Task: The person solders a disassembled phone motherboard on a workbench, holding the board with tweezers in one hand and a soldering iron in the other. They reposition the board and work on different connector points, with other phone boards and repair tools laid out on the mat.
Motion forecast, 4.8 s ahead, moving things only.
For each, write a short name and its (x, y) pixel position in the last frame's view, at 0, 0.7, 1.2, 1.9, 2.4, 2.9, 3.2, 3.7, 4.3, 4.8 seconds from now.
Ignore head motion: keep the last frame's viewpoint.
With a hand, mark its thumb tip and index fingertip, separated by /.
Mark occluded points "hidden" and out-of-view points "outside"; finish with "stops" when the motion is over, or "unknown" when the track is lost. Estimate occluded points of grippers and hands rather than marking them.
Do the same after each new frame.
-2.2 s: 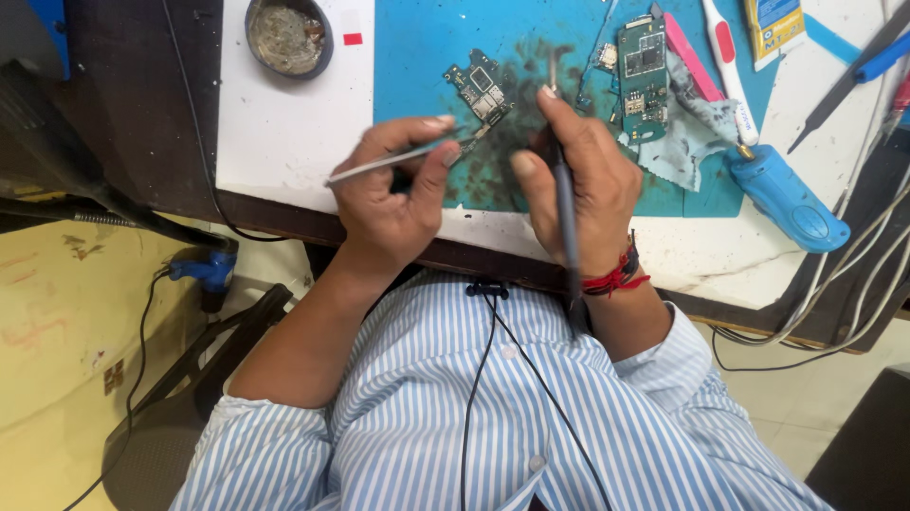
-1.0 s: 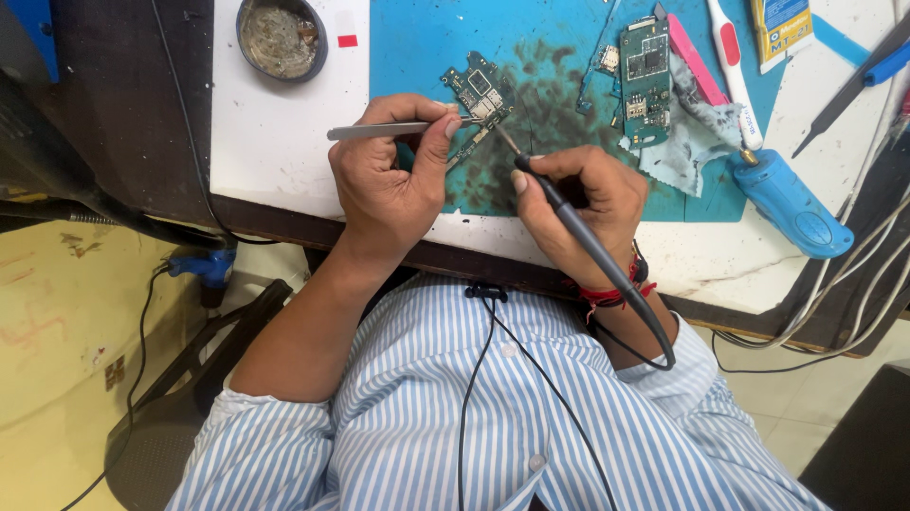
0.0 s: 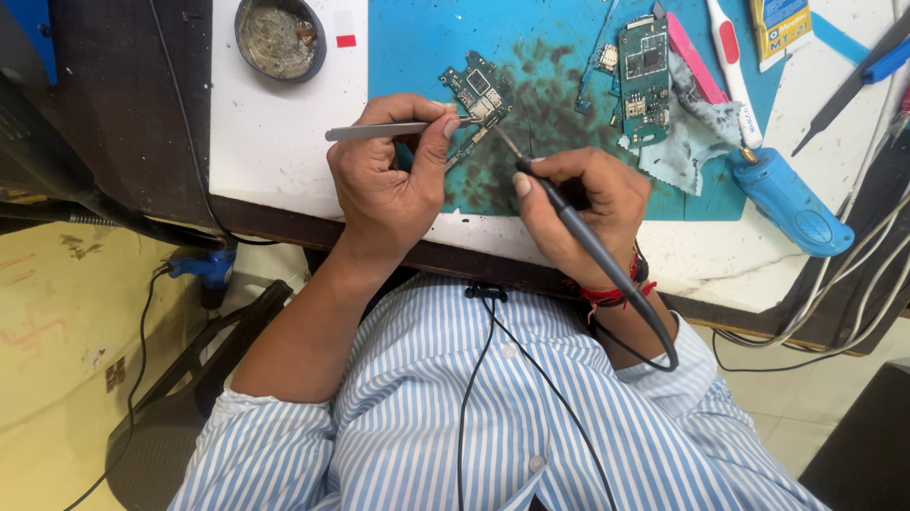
metal tweezers: (398, 128) (409, 144) (400, 133) (398, 127) (395, 133) (395, 143) stops
soldering iron: (566, 213) (570, 221) (566, 213) (569, 212) (554, 216) (548, 224) (544, 222) (546, 220) (542, 219) (551, 215)
green L-shaped phone motherboard: (479, 98) (479, 98) (479, 98) (479, 98) (479, 98) (479, 98) (479, 98) (479, 98) (479, 98) (468, 117)
left hand: (451, 119)/(440, 113) (461, 131)/(449, 126) (453, 121)/(441, 115) (450, 116)/(438, 110) (445, 122)/(437, 117) (443, 133)/(433, 127) stops
right hand: (524, 178)/(539, 171) (533, 181)/(548, 174) (526, 174)/(542, 167) (528, 171)/(543, 166) (514, 181)/(527, 174) (509, 190)/(522, 183) (503, 189)/(517, 180) (507, 184)/(521, 175) (504, 183)/(518, 174) (515, 179)/(529, 170)

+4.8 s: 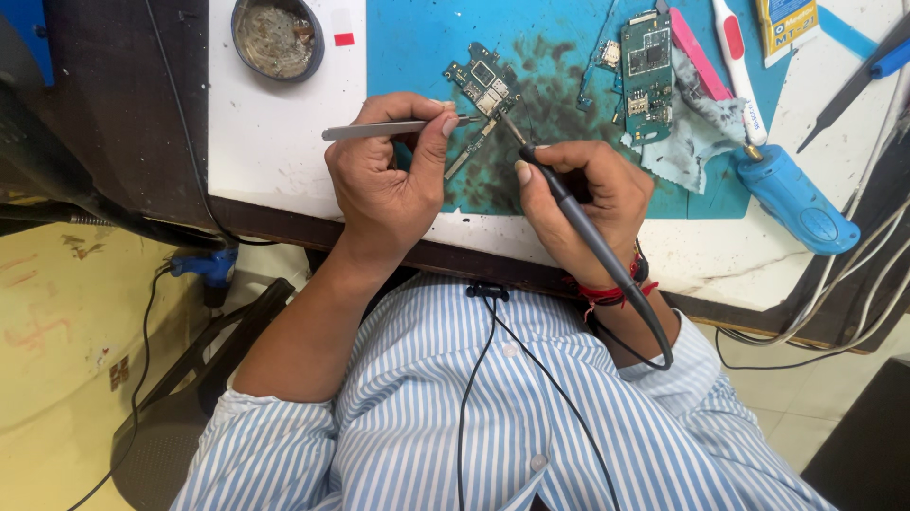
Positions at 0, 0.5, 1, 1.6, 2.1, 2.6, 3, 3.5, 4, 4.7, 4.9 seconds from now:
metal tweezers: (397, 128) (409, 128) (339, 115) (340, 128) (331, 141) (304, 143) (306, 142) (321, 167) (308, 157) (283, 154) (283, 157)
soldering iron: (569, 204) (570, 200) (521, 195) (514, 202) (501, 210) (476, 212) (480, 210) (483, 224) (474, 221) (455, 220) (454, 225)
green L-shaped phone motherboard: (483, 94) (371, 109) stops
left hand: (448, 117)/(436, 108) (463, 120)/(451, 108) (395, 105)/(382, 94) (394, 117)/(381, 107) (382, 132)/(370, 123) (356, 135)/(344, 125) (358, 133)/(346, 124) (370, 158)/(357, 146) (357, 147)/(345, 138) (333, 146)/(321, 137) (334, 145)/(322, 136)
right hand: (530, 166)/(545, 156) (523, 155)/(538, 144) (478, 151)/(493, 139) (472, 157)/(486, 143) (459, 168)/(473, 158) (436, 172)/(450, 159) (440, 168)/(453, 160) (445, 185)/(457, 176) (436, 180)/(451, 173) (418, 182)/(432, 172) (414, 182)/(429, 172)

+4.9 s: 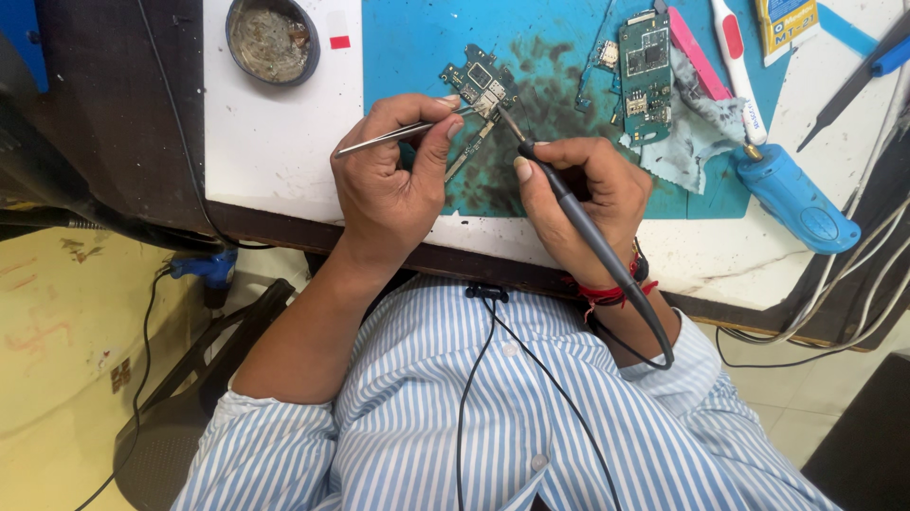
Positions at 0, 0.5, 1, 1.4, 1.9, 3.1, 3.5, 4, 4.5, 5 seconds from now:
metal tweezers: (405, 131) (450, 122) (474, 120) (418, 114) (387, 67) (429, 53) (435, 57) (436, 53) (430, 40) (429, 42)
soldering iron: (567, 203) (608, 189) (622, 187) (553, 136) (573, 121) (606, 159) (607, 156) (613, 154) stops
green L-shaped phone motherboard: (482, 95) (482, 95) (482, 95) (501, 91) (491, 69) (502, 76) stops
left hand: (458, 118)/(446, 109) (494, 106)/(486, 97) (508, 127)/(494, 109) (456, 109)/(447, 89) (442, 61)/(432, 46) (485, 33)/(472, 27) (489, 35)/(477, 30) (493, 31)/(484, 26) (486, 20)/(477, 14) (486, 21)/(477, 16)
right hand: (525, 159)/(544, 148) (567, 153)/(580, 141) (585, 152)/(592, 127) (502, 108)/(548, 41) (530, 82)/(554, 22) (553, 112)/(575, 109) (555, 112)/(576, 109) (559, 103)/(585, 100) (555, 96)/(576, 92) (563, 97)/(586, 93)

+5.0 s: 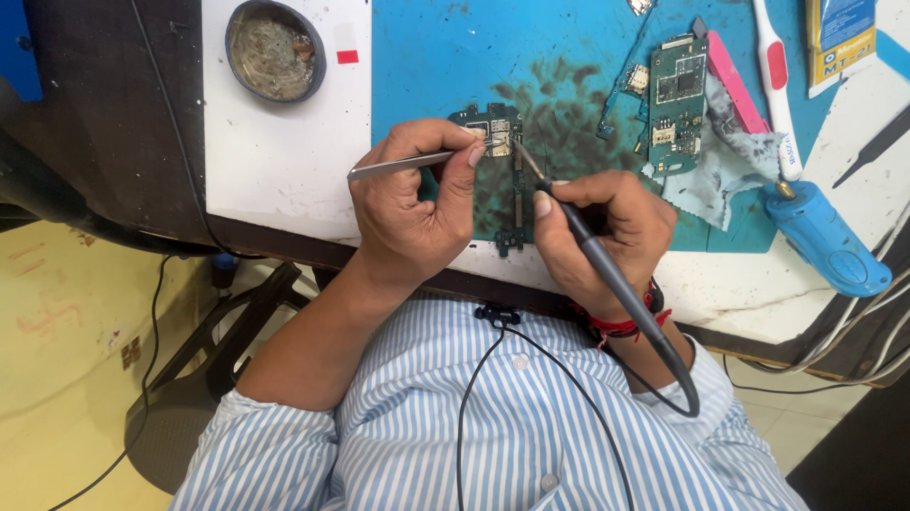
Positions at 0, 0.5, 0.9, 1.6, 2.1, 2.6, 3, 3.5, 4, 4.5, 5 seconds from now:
left hand: (473, 142)/(464, 139) (480, 148)/(471, 144) (484, 150)/(475, 147) (486, 143)/(477, 140) (489, 141)/(480, 137) (487, 136)/(478, 133) (487, 133)/(478, 133) (485, 133)/(476, 133) (486, 128)/(477, 128) (483, 131)/(473, 131) (487, 140)/(474, 139)

